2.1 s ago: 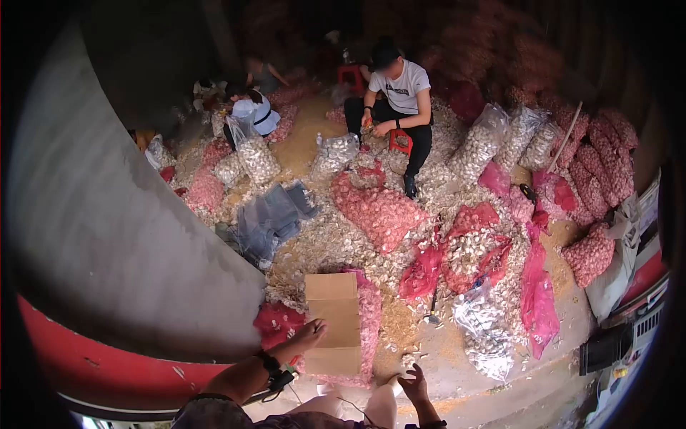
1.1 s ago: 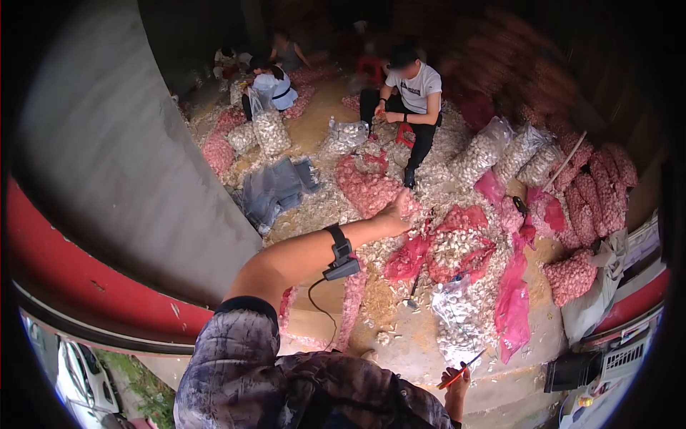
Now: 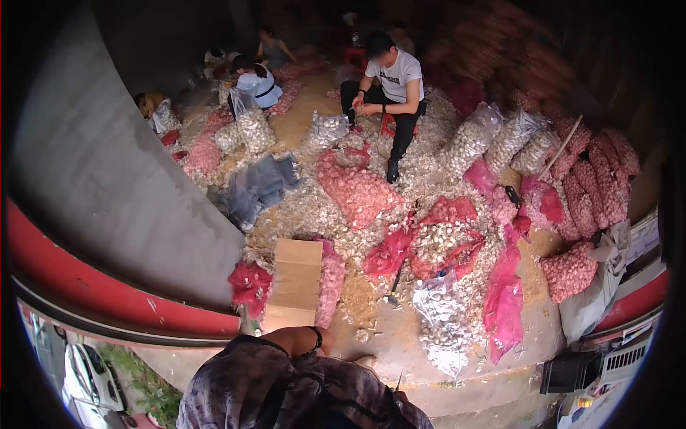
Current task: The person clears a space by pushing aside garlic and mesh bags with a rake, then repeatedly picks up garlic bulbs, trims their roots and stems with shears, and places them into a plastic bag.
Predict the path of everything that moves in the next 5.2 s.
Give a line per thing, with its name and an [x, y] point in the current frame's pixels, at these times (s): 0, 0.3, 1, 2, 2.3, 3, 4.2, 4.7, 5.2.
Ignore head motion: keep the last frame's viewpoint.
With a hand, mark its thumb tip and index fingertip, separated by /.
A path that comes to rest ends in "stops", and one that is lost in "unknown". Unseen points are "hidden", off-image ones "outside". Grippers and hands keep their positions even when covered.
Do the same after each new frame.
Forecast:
orange and yellow handled shears: [398, 388] [392, 386] [373, 373] [333, 357] [389, 357] [380, 354] [370, 310] [382, 308] [385, 334]
clear plastic bottle with white cap: hidden hidden hidden [419, 291] [419, 291] [419, 291] [419, 291] [418, 289] [400, 315]
left hand: [327, 356]/[327, 349] [338, 344]/[338, 335] [351, 280]/[348, 280] [338, 260]/[333, 263] [380, 265]/[382, 266] [384, 298]/[390, 301] [400, 263]/[410, 257] [418, 289]/[423, 284] [396, 319]/[400, 315]
right hand: [392, 383]/[398, 378] [383, 385]/[390, 379] [370, 369]/[375, 369] [332, 353]/[339, 351] [383, 354]/[391, 352] [378, 347]/[382, 354] [368, 312]/[373, 310] [377, 310]/[385, 310] [379, 323]/[387, 337]

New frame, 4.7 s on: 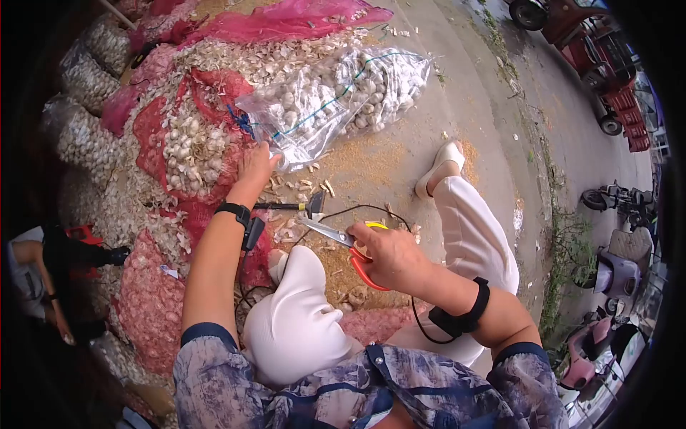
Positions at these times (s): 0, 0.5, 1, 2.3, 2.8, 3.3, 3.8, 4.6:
orange and yellow handled shears: [354, 245] [547, 254] [596, 340] [498, 370] [566, 228] [403, 188] [421, 175] [420, 170]
clear plastic bottle with white cap: [279, 159] [400, 191] [589, 293] hidden hidden hidden hidden hidden
long black-handled scraper rake: [274, 206] [274, 206] [274, 206] [274, 206] [274, 206] [274, 206] [264, 205] [226, 192]
crumpled empty red mesh bag: [230, 238] [230, 238] hidden [232, 235] [237, 232] [221, 271] [219, 256] [219, 256]
left hand: [278, 157]/[264, 150] [464, 217]/[444, 194] [591, 331]/[594, 318] [210, 261]/[197, 248] [241, 254]/[229, 220] [227, 326]/[227, 323] [241, 224]/[241, 212] [220, 203]/[221, 194]
right hand: [362, 255]/[356, 233] [497, 302]/[559, 235] [587, 345]/[609, 331] [499, 362]/[505, 365] [571, 206]/[577, 182] [382, 178]/[387, 158] [416, 164]/[400, 152] [416, 155]/[399, 145]

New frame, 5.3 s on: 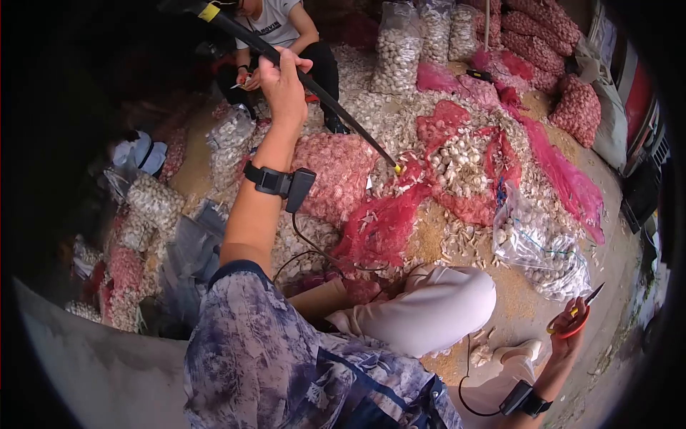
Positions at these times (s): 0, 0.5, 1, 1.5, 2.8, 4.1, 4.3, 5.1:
long black-handled scraper rake: [295, 73] [127, 209] [111, 243] [153, 246] hidden hidden [271, 228] hidden
open red mesh bag of garlic: [468, 161] [468, 161] [468, 161] [468, 161] [468, 161] [455, 193] [450, 193] [456, 195]
left hand: [286, 49]/[288, 52] [58, 159]/[63, 154] [69, 206]/[67, 210] [190, 264]/[189, 266] [449, 207]/[463, 192] [402, 271]/[398, 268] [411, 266]/[415, 252] [460, 252]/[463, 247]
right hand: [583, 307]/[579, 295] [578, 302]/[573, 295] [578, 304]/[574, 298] [573, 309]/[572, 303] [574, 317]/[573, 315] [570, 304]/[567, 303] [567, 302]/[565, 299] [567, 297]/[562, 296]

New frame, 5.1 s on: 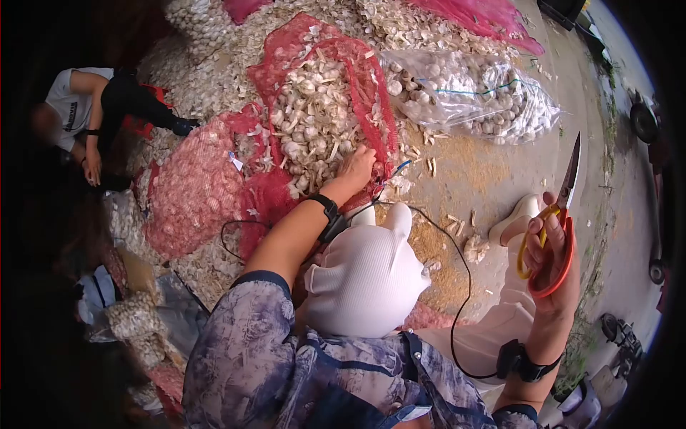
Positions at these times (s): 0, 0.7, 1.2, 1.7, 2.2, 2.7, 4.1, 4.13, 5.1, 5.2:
orange and yellow handled shears: [555, 225] [551, 235] [529, 270] [491, 259] [490, 252] [507, 268] [511, 274] [511, 274] [514, 271] [513, 268]
open red mesh bag of garlic: [325, 107] [343, 125] stops
white garlic bulb: hidden [335, 123] [487, 244] [472, 258] [475, 251] [492, 267] [493, 276] [493, 277] [486, 268] [475, 264]
left hand: [373, 167]/[373, 157] [338, 134]/[335, 121] [502, 231]/[494, 241] [476, 240]/[468, 238] [471, 235]/[456, 237] [449, 202]/[445, 200] [488, 280]/[496, 261] [487, 278]/[495, 261] [485, 281]/[500, 258] [485, 278]/[502, 254]
right hand: [555, 214]/[543, 197] [547, 222]/[538, 200] [530, 262]/[517, 241] [480, 254]/[479, 243] [487, 240]/[481, 233] [507, 258]/[495, 251] [515, 260]/[490, 264] [514, 260]/[489, 265] [491, 287]/[495, 254] [490, 281]/[497, 248]

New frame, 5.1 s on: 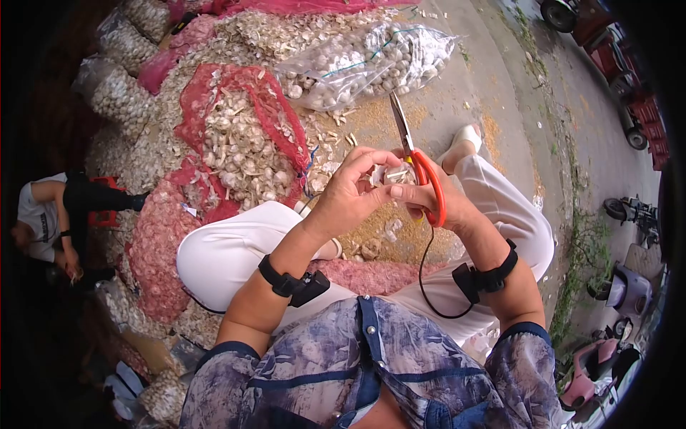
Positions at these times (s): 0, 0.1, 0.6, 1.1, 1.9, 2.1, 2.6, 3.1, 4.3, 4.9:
orange and yellow handled shears: [416, 167] [415, 166] [410, 170] [403, 178] [401, 178] [412, 162] [395, 190] [402, 187] [382, 181] [374, 181]
white garlic bulb: [386, 178] [373, 180] [379, 174] [378, 180] [378, 178] [361, 165] [352, 156] [317, 159] hidden hidden
left hand: [393, 190]/[396, 164] [393, 187]/[394, 158] [386, 180]/[383, 153] [384, 178]/[384, 167] [379, 164]/[388, 166] [351, 152]/[368, 150] [352, 159]/[355, 138] [335, 147]/[335, 146] [277, 162]/[261, 157] [304, 174]/[302, 164]
right hand: [392, 188]/[394, 165] [389, 183]/[394, 159] [390, 185]/[393, 155] [389, 194]/[394, 161] [391, 189]/[395, 158] [400, 174]/[407, 144] [378, 210]/[390, 174] [388, 186]/[387, 192] [377, 161]/[371, 175] [367, 163]/[363, 176]

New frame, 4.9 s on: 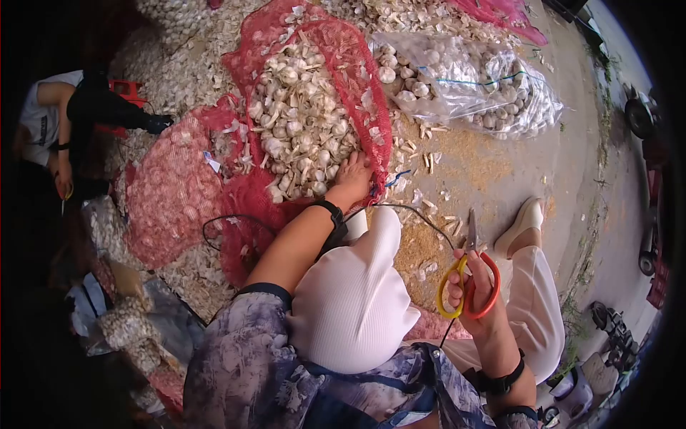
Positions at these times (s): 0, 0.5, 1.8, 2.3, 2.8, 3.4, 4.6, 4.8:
orange and yellow handled shears: [469, 272] [474, 269] [546, 293] [544, 286] [556, 292] [563, 302] [525, 292] [528, 292]
open red mesh bag of garlic: [309, 107] [317, 97] [534, 271] stops
white garlic bulb: hidden hidden [540, 287] [533, 278] [545, 285] [560, 296] [551, 231] [557, 258]
left hand: [366, 180]/[368, 166] [370, 179]/[361, 166] [539, 302]/[541, 283] [523, 279]/[537, 259] [541, 285]/[562, 270] [575, 285]/[560, 285] [557, 230]/[553, 228] [561, 261]/[554, 259]
right hand: [475, 253]/[457, 255] [480, 251]/[459, 252] [563, 277]/[540, 267] [552, 276]/[535, 261] [569, 282]/[545, 269] [577, 288]/[564, 277] [513, 296]/[532, 269] [517, 296]/[530, 269]

